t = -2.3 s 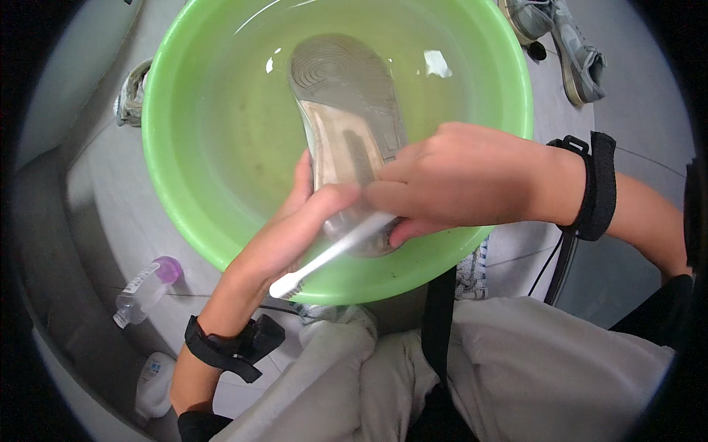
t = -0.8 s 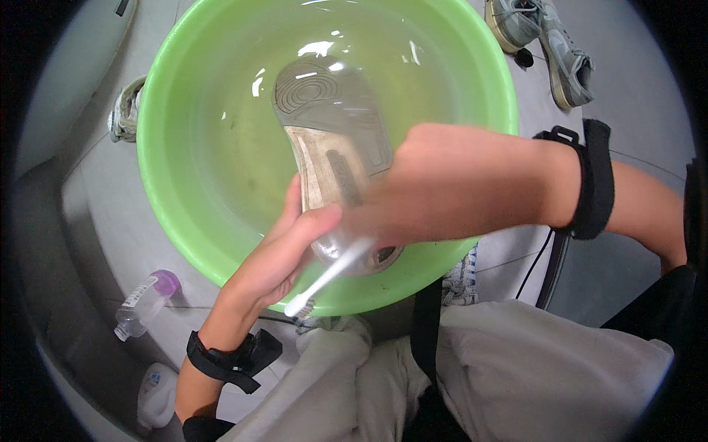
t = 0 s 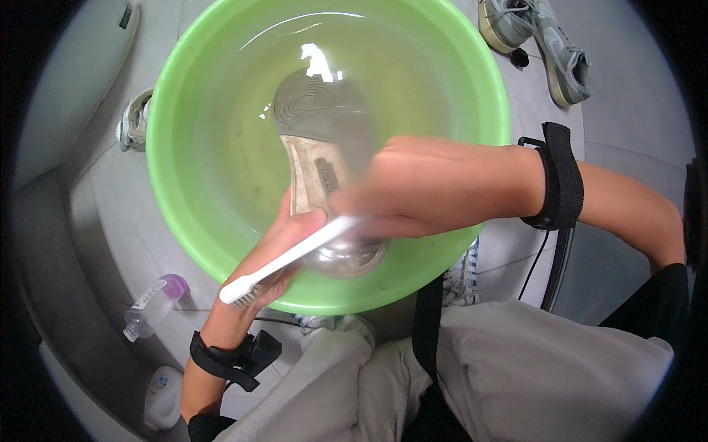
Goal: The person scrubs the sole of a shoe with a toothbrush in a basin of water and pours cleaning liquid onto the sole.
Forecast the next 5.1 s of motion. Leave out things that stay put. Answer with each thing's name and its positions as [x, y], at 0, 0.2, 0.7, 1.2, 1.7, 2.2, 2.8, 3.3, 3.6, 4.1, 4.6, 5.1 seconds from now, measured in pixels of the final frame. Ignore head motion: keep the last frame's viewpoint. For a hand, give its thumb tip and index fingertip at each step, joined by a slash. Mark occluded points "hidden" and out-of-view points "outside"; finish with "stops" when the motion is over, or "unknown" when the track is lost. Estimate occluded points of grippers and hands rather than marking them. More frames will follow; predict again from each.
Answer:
sneaker with gray and tan sole: [327, 168] [319, 171] [313, 167] [310, 166] [307, 159] [307, 150] [295, 143] [281, 146] [282, 145] [287, 147] [297, 143] [294, 138]
white toothbrush: [315, 241] [304, 230] [276, 177] [270, 171] [322, 121] [341, 125] [340, 116] [335, 121] [337, 122] [343, 128] [349, 129] [319, 156]
left hand: [322, 212]/[309, 186] [304, 221]/[303, 201] [296, 200]/[330, 199] [286, 189]/[322, 189] [340, 274]/[278, 187] [347, 248]/[331, 219] [318, 227]/[314, 225] [301, 226]/[291, 232] [298, 239]/[286, 237] [286, 209]/[241, 127] [302, 206]/[259, 133] [300, 196]/[257, 134]
right hand: [360, 242]/[365, 225] [352, 251]/[347, 210] [319, 246]/[336, 175] [310, 251]/[328, 178] [325, 188]/[353, 177] [333, 167]/[354, 169] [299, 182]/[347, 145] [294, 179]/[321, 185] [294, 175]/[318, 179] [306, 162]/[329, 175] [327, 171]/[341, 175] [326, 208]/[329, 171]

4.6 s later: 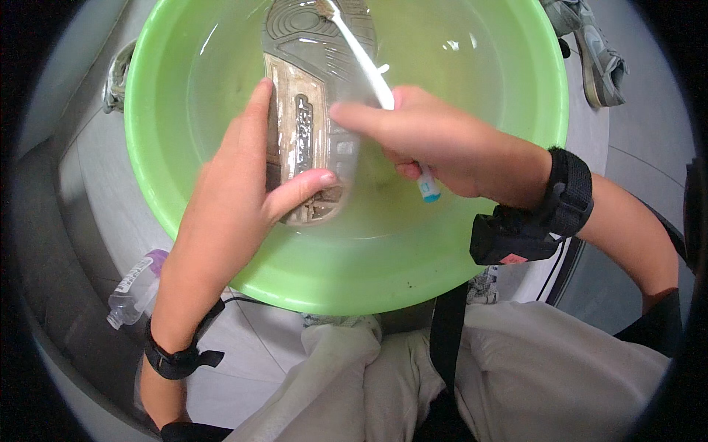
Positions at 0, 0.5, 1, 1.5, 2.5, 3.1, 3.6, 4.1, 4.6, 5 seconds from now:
sneaker with gray and tan sole: [314, 99] [312, 92] [315, 87] [299, 110] [322, 76] [312, 80] [317, 86] [324, 81] [315, 78] [316, 79]
white toothbrush: [379, 88] [345, 115] [286, 169] [268, 195] [314, 160] [294, 172] [474, 129] [446, 181] [456, 142] [437, 114]
left hand: [315, 177]/[267, 84] [315, 165]/[264, 85] [300, 141]/[266, 125] [296, 175]/[268, 145] [336, 156]/[260, 104] [327, 175]/[264, 75] [314, 152]/[277, 77] [319, 176]/[333, 111] [335, 182]/[343, 86] [319, 165]/[283, 57]
right hand: [349, 135]/[363, 143] [350, 182]/[355, 135] [332, 190]/[328, 159] [322, 197]/[325, 174] [371, 177]/[372, 156] [352, 171]/[356, 161] [532, 144]/[518, 110] [501, 211]/[490, 194] [500, 175]/[493, 157] [497, 160]/[471, 118]

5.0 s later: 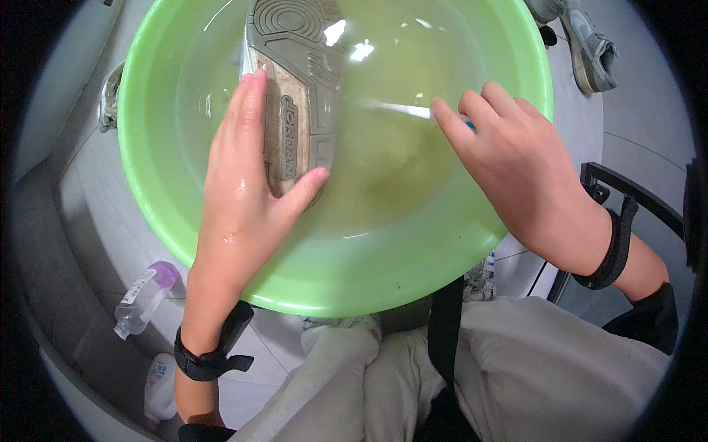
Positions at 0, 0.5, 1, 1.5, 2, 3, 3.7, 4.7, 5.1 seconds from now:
sneaker with gray and tan sole: [297, 88] [287, 93] [285, 98] [284, 98] [287, 98] [295, 100] [292, 100] [288, 102] [278, 105]
white toothbrush: [420, 113] [399, 193] [365, 192] [364, 199] [375, 200] [384, 192] [376, 184] [372, 197] [376, 199]
left hand: [307, 171]/[262, 70] [301, 165]/[243, 77] [287, 163]/[242, 75] [289, 162]/[245, 77] [295, 161]/[247, 76] [303, 162]/[255, 73] [303, 163]/[254, 72] [297, 166]/[251, 76] [291, 166]/[245, 79]
right hand: [485, 155]/[454, 114] [483, 201]/[420, 178] [461, 205]/[378, 181] [461, 225]/[383, 187] [470, 240]/[404, 189] [465, 220]/[401, 178] [458, 203]/[394, 164] [446, 217]/[383, 170] [442, 212]/[421, 191]

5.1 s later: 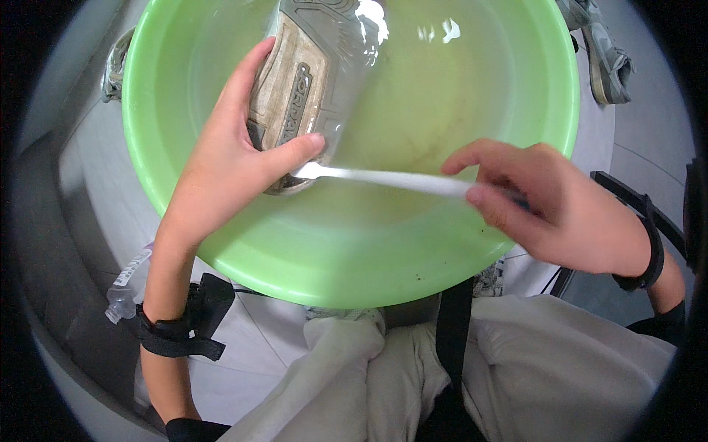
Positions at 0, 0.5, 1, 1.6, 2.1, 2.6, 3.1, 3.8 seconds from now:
white toothbrush: [412, 181] [411, 167] [415, 171] [407, 172] [460, 117] [412, 157] [399, 173] [387, 167]
right hand: [479, 200]/[457, 177] [478, 171]/[471, 163] [496, 186]/[477, 160] [496, 199]/[463, 156] [533, 152]/[513, 120] [504, 186]/[461, 154] [496, 203]/[434, 161] [489, 187]/[408, 164]

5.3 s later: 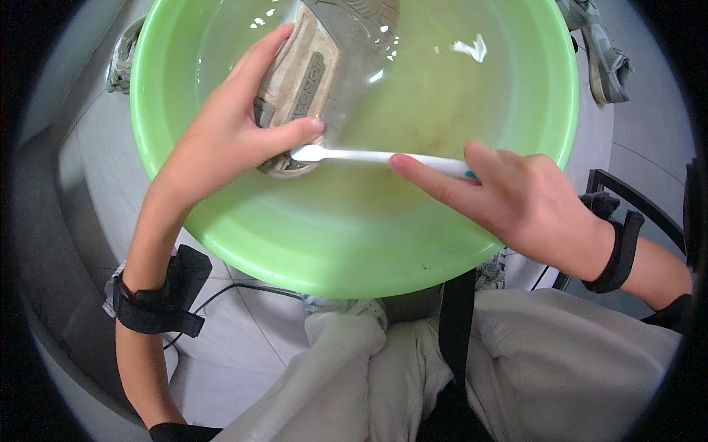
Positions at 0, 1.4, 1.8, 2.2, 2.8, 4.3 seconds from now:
white toothbrush: [387, 159] [391, 163] [407, 182] [394, 168] [457, 137] [376, 166]
left hand: [311, 125]/[292, 29] [311, 130]/[286, 33] [320, 135]/[308, 28] [316, 130]/[301, 24] [315, 134]/[296, 25] [312, 130]/[278, 38]
right hand: [477, 185]/[403, 160] [484, 197]/[417, 152] [479, 223]/[420, 165] [475, 208]/[414, 158] [516, 170]/[490, 143] [465, 202]/[385, 169]

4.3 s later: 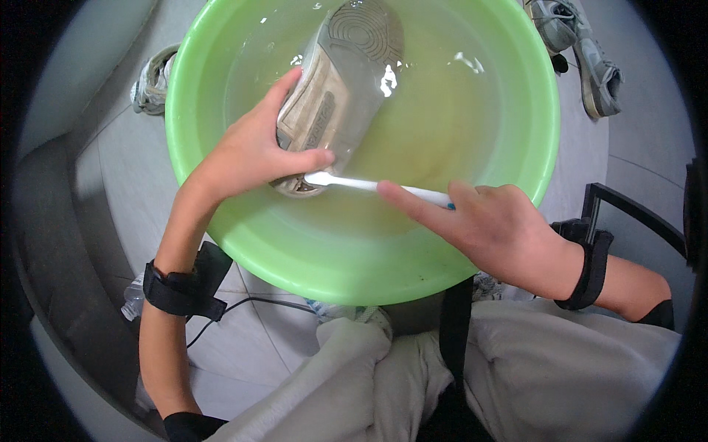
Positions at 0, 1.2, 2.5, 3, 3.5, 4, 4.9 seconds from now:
sneaker with gray and tan sole: [337, 97] [355, 100] [351, 102] [360, 107] [354, 94] [358, 104] [358, 101]
white toothbrush: [382, 188] [425, 202] [408, 200] [414, 197] [406, 174] [430, 179] [425, 214]
left hand: [328, 157]/[297, 73] [357, 168]/[314, 82] [348, 166]/[307, 76] [354, 168]/[313, 78] [348, 161]/[312, 72] [346, 161]/[317, 70] [351, 166]/[317, 79]
right hand: [460, 218]/[389, 189] [489, 230]/[439, 191] [459, 221]/[420, 190] [444, 225]/[426, 208] [448, 186]/[441, 179] [498, 203]/[457, 173] [465, 223]/[433, 217]

